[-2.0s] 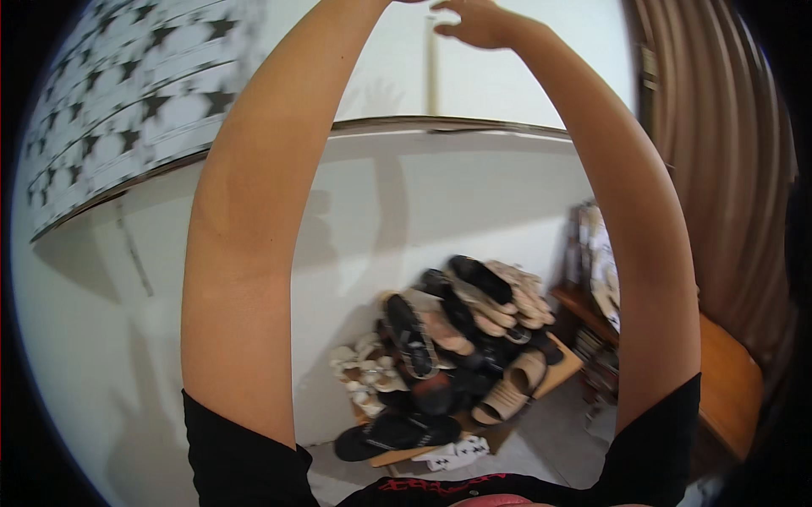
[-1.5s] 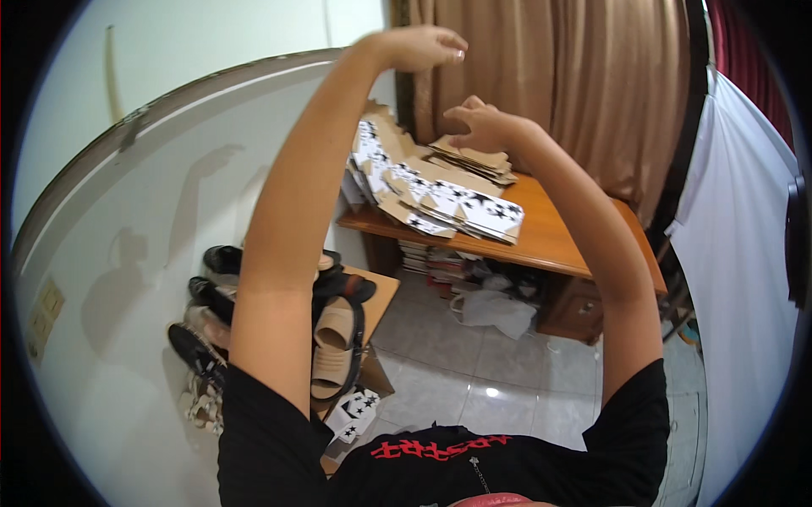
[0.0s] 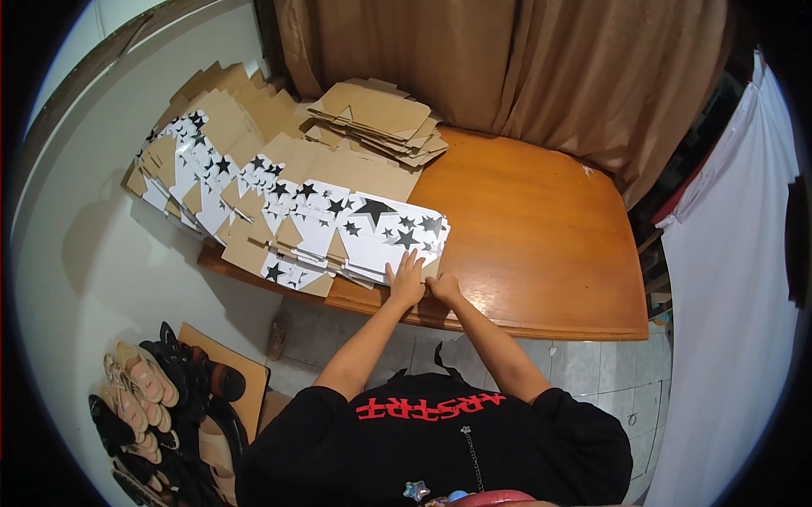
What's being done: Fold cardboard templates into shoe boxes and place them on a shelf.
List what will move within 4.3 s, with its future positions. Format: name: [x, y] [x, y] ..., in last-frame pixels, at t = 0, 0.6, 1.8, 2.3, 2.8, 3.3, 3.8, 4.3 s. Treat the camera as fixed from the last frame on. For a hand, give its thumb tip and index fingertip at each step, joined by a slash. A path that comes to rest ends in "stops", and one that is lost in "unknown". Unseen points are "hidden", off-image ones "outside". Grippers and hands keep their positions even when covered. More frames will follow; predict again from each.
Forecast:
white star-patterned cardboard shoe box: [374, 231] [394, 196] [531, 184] [507, 232] [519, 217] [518, 212] [507, 208] [510, 211]
left hand: [423, 286]/[423, 262] [401, 210]/[412, 198] [494, 212]/[488, 208] [438, 213]/[401, 198] [467, 203]/[456, 202] [450, 204]/[450, 211] [438, 209]/[437, 213] [466, 232]/[460, 235]
right hand: [428, 279]/[434, 283] [484, 206]/[484, 209] [581, 209]/[582, 204] [552, 230]/[545, 220] [560, 216]/[569, 185] [552, 234]/[572, 213] [551, 217]/[573, 199] [563, 210]/[590, 206]

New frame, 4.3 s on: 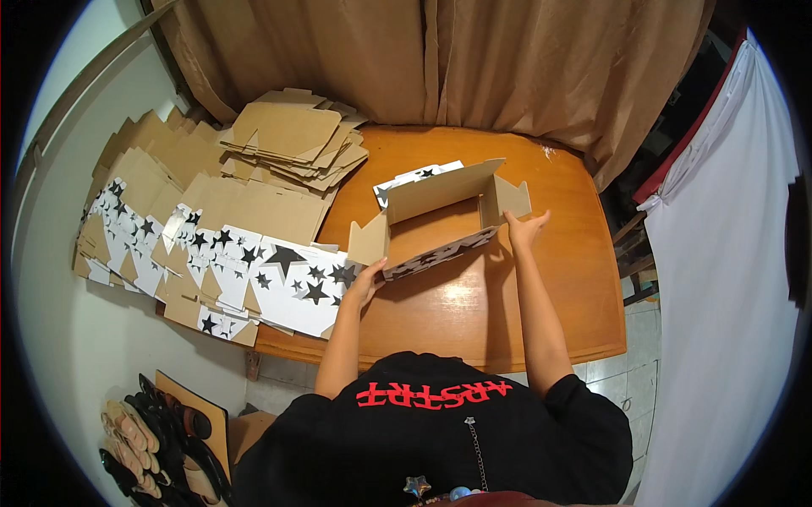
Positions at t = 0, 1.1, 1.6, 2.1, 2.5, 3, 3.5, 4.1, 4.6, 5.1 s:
white star-patterned cardboard shoe box: [438, 223] [442, 228] [444, 228] [447, 229] [448, 228] [453, 225] [450, 230] [448, 236] stops
left hand: [382, 262]/[384, 258] [377, 257]/[382, 253] [387, 245]/[371, 242] [386, 247]/[380, 225] [393, 242]/[381, 230] [387, 250]/[398, 230] [385, 255]/[388, 232] [439, 268]/[421, 227] [452, 279]/[440, 250] [454, 276]/[434, 238]
right hand: [507, 211]/[542, 202] [507, 244]/[495, 241] [501, 245]/[508, 243] [510, 237]/[523, 215] [525, 234]/[533, 225] [509, 225]/[529, 208] [508, 234]/[504, 208] [503, 243]/[509, 214] [542, 229]/[535, 224] [473, 238]/[497, 210]

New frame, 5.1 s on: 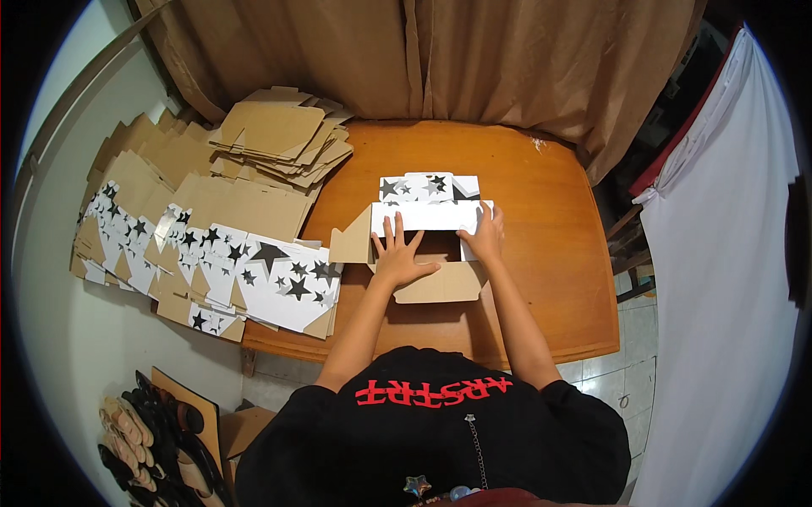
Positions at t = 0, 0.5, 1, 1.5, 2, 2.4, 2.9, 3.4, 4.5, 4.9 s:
white star-patterned cardboard shoe box: [431, 234] [435, 232] [432, 234] [434, 236] [435, 235] [438, 232] [434, 233] [432, 232] [441, 195] [434, 213]
left hand: [439, 271]/[420, 232] [416, 263]/[396, 228] [366, 243]/[348, 225] [416, 259]/[405, 235] [411, 293]/[404, 253] [398, 273]/[398, 260] [406, 239]/[393, 220] [406, 244]/[390, 223] [408, 225]/[404, 193] [441, 253]/[439, 227]
right hand: [460, 233]/[484, 204] [462, 235]/[488, 210] [461, 231]/[488, 211] [461, 231]/[488, 212] [460, 232]/[489, 213] [493, 211]/[494, 208] [466, 229]/[488, 212] [462, 235]/[480, 211] [459, 159]/[482, 158] [499, 209]/[483, 201]

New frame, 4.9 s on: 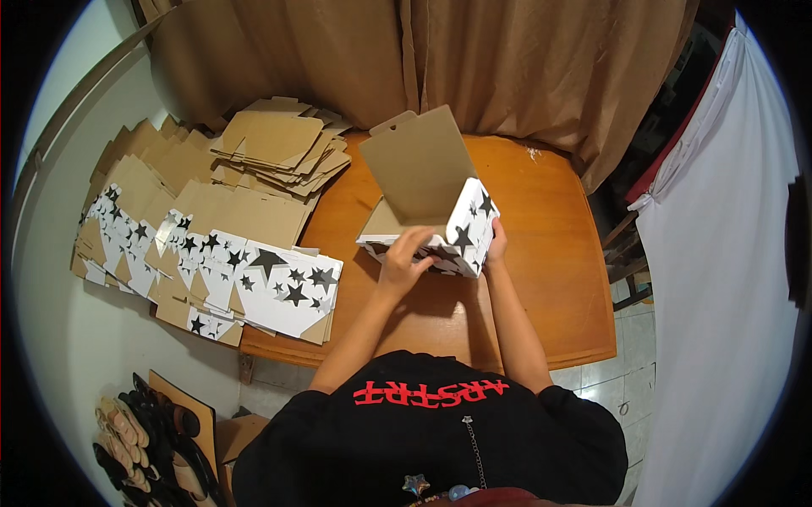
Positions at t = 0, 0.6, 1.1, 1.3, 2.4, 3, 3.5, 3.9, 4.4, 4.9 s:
white star-patterned cardboard shoe box: [429, 222] [425, 234] stops
left hand: [435, 260]/[433, 235] [452, 279]/[454, 270] [379, 265]/[373, 247] [383, 268]/[377, 253] [417, 288]/[413, 272] [405, 277]/[402, 263] [398, 260]/[397, 249] [399, 265]/[398, 252] [415, 270]/[412, 259] [419, 268]/[416, 259]
right hand: [494, 218]/[477, 210] [486, 235]/[485, 228] [485, 225]/[489, 206] [483, 211]/[492, 201] [449, 263]/[459, 246] [450, 264]/[456, 250] [452, 264]/[456, 251] [450, 269]/[454, 254] [442, 268]/[450, 256] [431, 266]/[434, 258]

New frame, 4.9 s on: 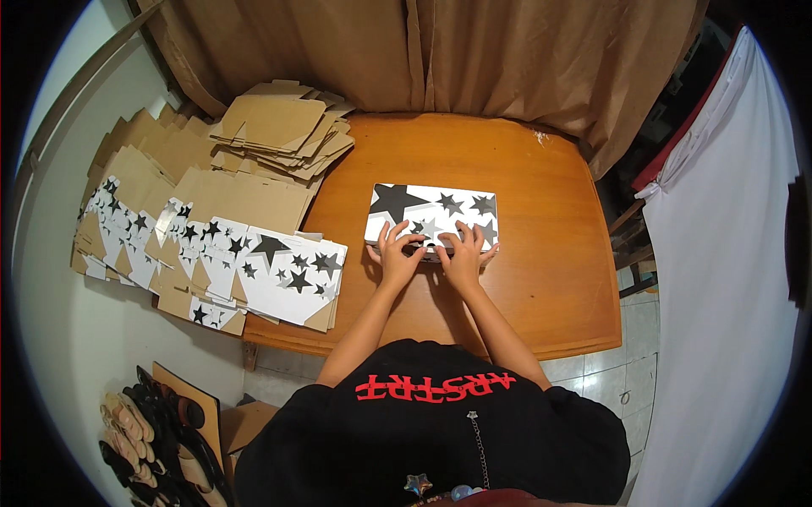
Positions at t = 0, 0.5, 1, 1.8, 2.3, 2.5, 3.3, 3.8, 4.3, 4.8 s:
white star-patterned cardboard shoe box: [433, 221] [432, 219] [433, 220] [399, 216] [386, 235] [385, 242] [136, 502] hidden hidden hidden
left hand: [425, 252]/[422, 244] [427, 251]/[424, 238] [427, 247]/[424, 239] [371, 223]/[368, 213] [395, 272]/[375, 263] [392, 290]/[365, 269] outside unknown
right hand: [438, 250]/[441, 242] [436, 247]/[440, 234] [438, 250]/[439, 234] [449, 235]/[463, 211] [432, 268]/[443, 250] [431, 289]/[443, 270] [215, 506]/[181, 480] unknown

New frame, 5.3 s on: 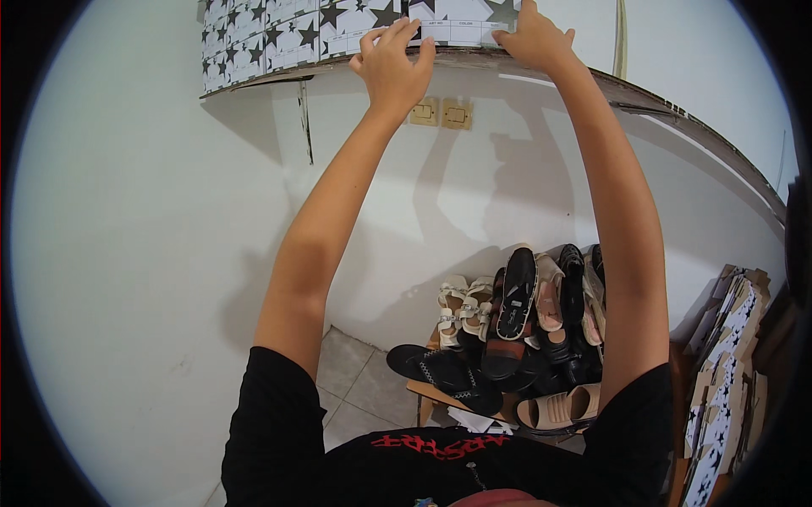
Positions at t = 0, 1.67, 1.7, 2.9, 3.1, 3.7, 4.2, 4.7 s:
left hand: [434, 45]/[421, 26] outside/[619, 496] outside/[621, 501] [687, 476]/[701, 476] unknown
right hand: [502, 38]/[532, 13] outside outside outside unknown

